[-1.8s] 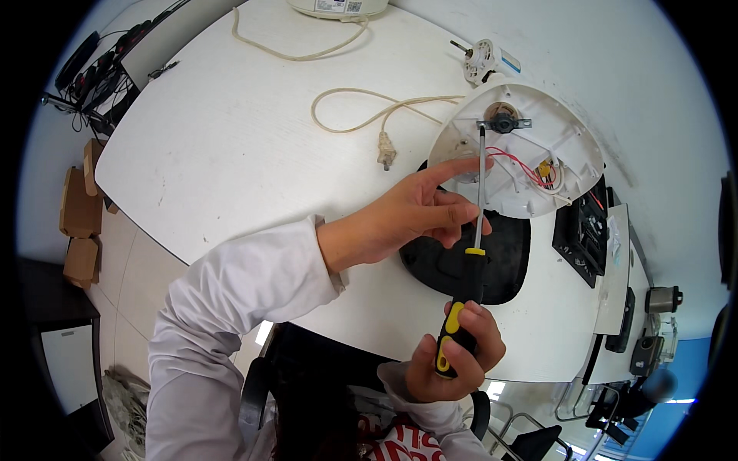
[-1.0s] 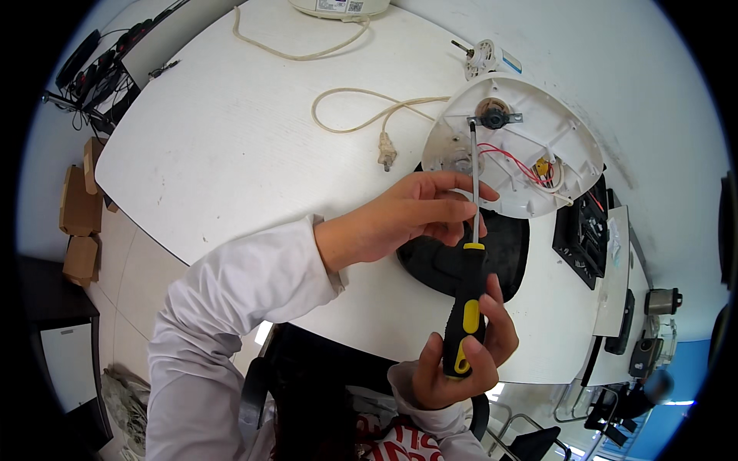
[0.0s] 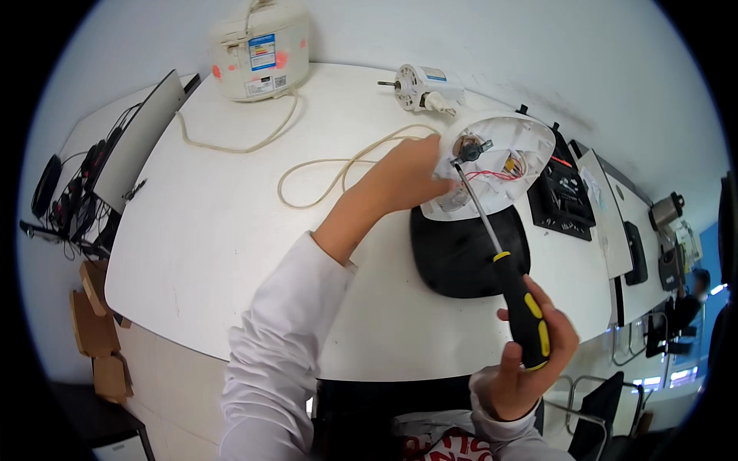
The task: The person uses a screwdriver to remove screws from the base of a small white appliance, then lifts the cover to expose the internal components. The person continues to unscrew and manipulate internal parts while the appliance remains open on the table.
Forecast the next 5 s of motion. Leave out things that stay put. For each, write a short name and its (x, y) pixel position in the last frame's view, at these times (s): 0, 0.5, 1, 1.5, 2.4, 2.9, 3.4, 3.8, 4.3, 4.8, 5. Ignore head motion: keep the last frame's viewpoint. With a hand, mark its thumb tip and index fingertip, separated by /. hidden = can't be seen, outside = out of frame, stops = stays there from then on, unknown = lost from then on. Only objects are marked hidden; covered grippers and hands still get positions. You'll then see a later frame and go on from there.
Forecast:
black and yellow screwdriver: (503, 259) (518, 262) (522, 260) (519, 259) (491, 269) (499, 264) (496, 265) (504, 260) (502, 263) (508, 259) (507, 259)
left hand: (452, 182)/(436, 158) (457, 192)/(437, 169) (454, 196)/(435, 167) (477, 223)/(443, 220) (500, 273)/(495, 276) (502, 272)/(511, 263) (510, 272)/(510, 274) (516, 269)/(518, 253) (520, 276)/(515, 265) (519, 280)/(521, 270) (521, 281)/(521, 274)
right hand: (506, 341)/(547, 303) (548, 335)/(569, 310) (538, 331)/(528, 320) (539, 327)/(569, 296) (510, 324)/(534, 290) (501, 327)/(531, 308) (499, 332)/(515, 316) (509, 332)/(543, 308) (501, 336)/(547, 305) (524, 327)/(551, 301) (524, 327)/(551, 301)

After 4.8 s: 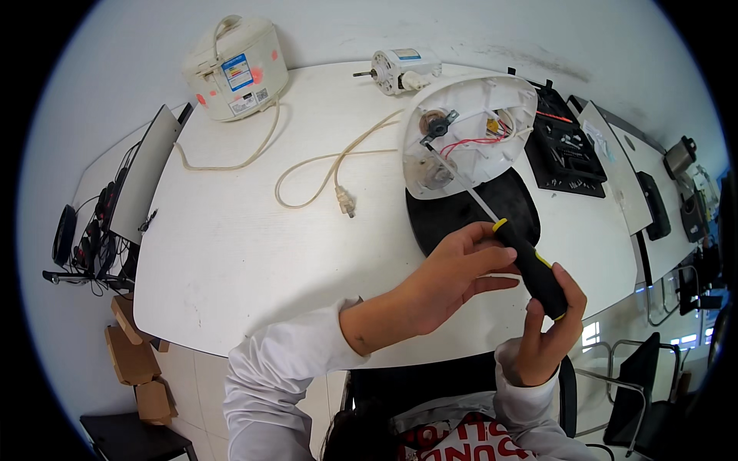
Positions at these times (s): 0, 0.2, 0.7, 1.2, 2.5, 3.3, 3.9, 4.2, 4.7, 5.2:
black and yellow screwdriver: (502, 227) (501, 227) (482, 235) (501, 230) (480, 239) (479, 241) (490, 234) (494, 232) stops
left hand: (513, 248)/(518, 237) (515, 249)/(520, 241) (510, 231)/(518, 240) (513, 238)/(514, 244) (416, 147)/(409, 133) stops
right hand: (531, 298)/(556, 267) (531, 298)/(556, 267) (507, 312)/(511, 299) (515, 301)/(553, 278) (468, 321)/(523, 284) (475, 326)/(501, 293) (508, 314)/(556, 277) (523, 312)/(550, 279) (525, 306)/(532, 286) (528, 307)/(534, 283)

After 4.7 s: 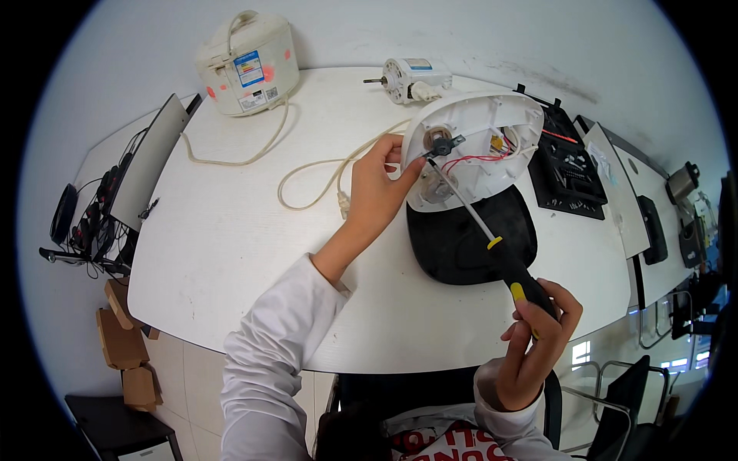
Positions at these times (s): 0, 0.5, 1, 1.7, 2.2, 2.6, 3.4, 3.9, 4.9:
black and yellow screwdriver: (496, 247) (494, 247) (494, 248) (488, 247) (497, 242) (488, 243) (485, 247) (479, 243) (486, 251)
left hand: (421, 161)/(412, 147) (422, 162)/(413, 146) (425, 172)/(414, 138) (410, 168)/(418, 157) (402, 167)/(411, 156) (393, 165)/(399, 156) (396, 165)/(401, 155) (397, 164)/(402, 155) (419, 165)/(422, 154)
right hand: (514, 323)/(523, 304) (517, 325)/(525, 302) (519, 327)/(528, 307) (497, 319)/(524, 293) (509, 305)/(536, 275) (490, 314)/(532, 282) (483, 327)/(524, 284) (481, 324)/(516, 308) (497, 326)/(510, 322)

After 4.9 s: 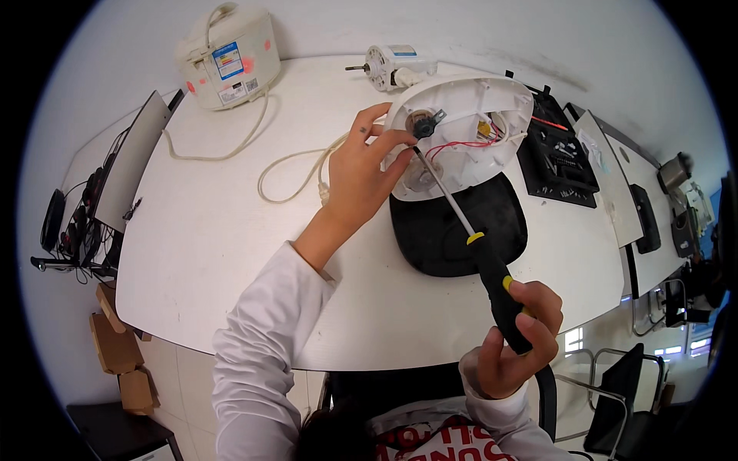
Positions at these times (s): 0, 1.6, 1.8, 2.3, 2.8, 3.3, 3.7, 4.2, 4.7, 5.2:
black and yellow screwdriver: (477, 242) (527, 314) (600, 323) (484, 128) (472, 127) (471, 172) (490, 211) (566, 214) (559, 211) (506, 149)
small metal screw: hidden hidden hidden hidden (428, 152) (441, 158) (477, 194) hidden hidden hidden
left hand: (405, 153)/(409, 141) (411, 151)/(414, 141) (415, 151)/(418, 139) (416, 154)/(416, 141) (418, 158)/(422, 148) (428, 162)/(433, 155) (457, 206)/(464, 205) (428, 164)/(430, 156) (421, 166)/(424, 149) (407, 152)/(404, 138)
right hand: (491, 320)/(505, 318) (602, 358)/(625, 331) (650, 338)/(676, 304) (452, 146)/(444, 122) (440, 141)/(436, 123) (451, 169)/(456, 155) (468, 214)/(480, 202) (557, 215)/(561, 210) (549, 214)/(553, 206) (482, 159)/(470, 136)

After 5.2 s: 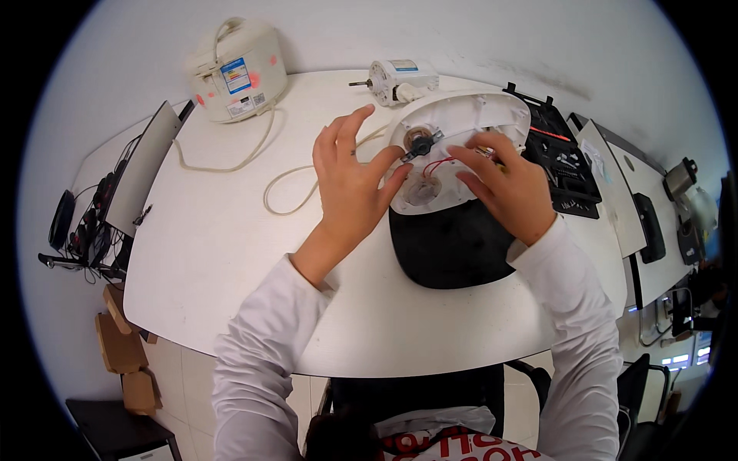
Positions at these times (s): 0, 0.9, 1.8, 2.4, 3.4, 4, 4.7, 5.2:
black and yellow screwdriver: (498, 164) (461, 143) hidden hidden (449, 289) (432, 281) (433, 279) (438, 274)
small dark plastic bracket: (421, 145) (419, 148) (471, 206) hidden (458, 242) stops
left hand: (403, 168)/(398, 155) (405, 168)/(402, 153) (411, 171)/(409, 153) (411, 179)/(423, 146) (433, 213)/(453, 224) (428, 212)/(447, 222) (427, 211)/(443, 220) (423, 209)/(440, 219)
right hand: (476, 174)/(462, 151) (439, 159)/(429, 140) (481, 213)/(470, 192) (467, 250)/(456, 225) (438, 374)/(478, 371) (410, 367)/(412, 375) (412, 365)/(417, 371) (420, 361)/(493, 330)

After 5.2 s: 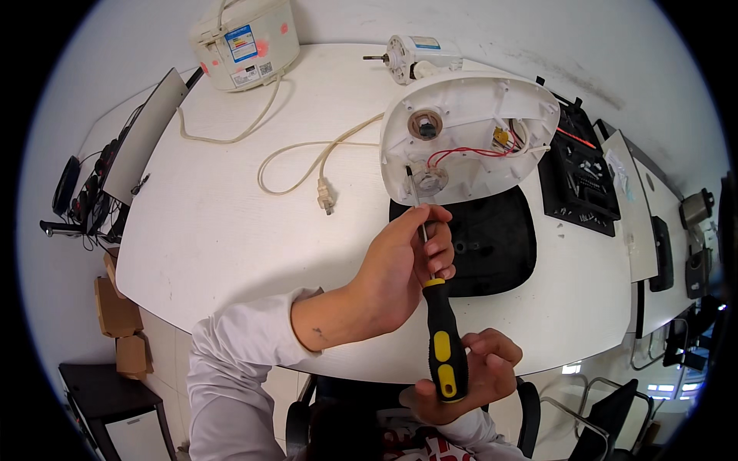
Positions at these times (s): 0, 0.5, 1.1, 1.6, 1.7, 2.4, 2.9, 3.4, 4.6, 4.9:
black and yellow screwdriver: (435, 285) (423, 287) (418, 287) (408, 279) (407, 280) (418, 269) (428, 274) (430, 269) (465, 259) (453, 265)
white appliance base with wires: (467, 137) (467, 137) (467, 137) (467, 137) (467, 137) (467, 137) (452, 136) (441, 125) (466, 127) (463, 131)
left hand: (429, 206)/(446, 221) (427, 204)/(446, 220) (427, 207)/(440, 217) (410, 199)/(423, 206) (411, 199)/(424, 207) (419, 212)/(431, 219) (363, 165)/(363, 143) (378, 161)/(380, 147) (399, 163)/(401, 150) (398, 162)/(400, 154)
right hand: (402, 374)/(486, 357) (385, 398)/(459, 358) (374, 390)/(424, 360) (375, 365)/(418, 331) (378, 361)/(420, 327) (410, 340)/(449, 312) (416, 339)/(457, 305) (427, 337)/(460, 300) (476, 338)/(506, 315) (463, 342)/(469, 338)

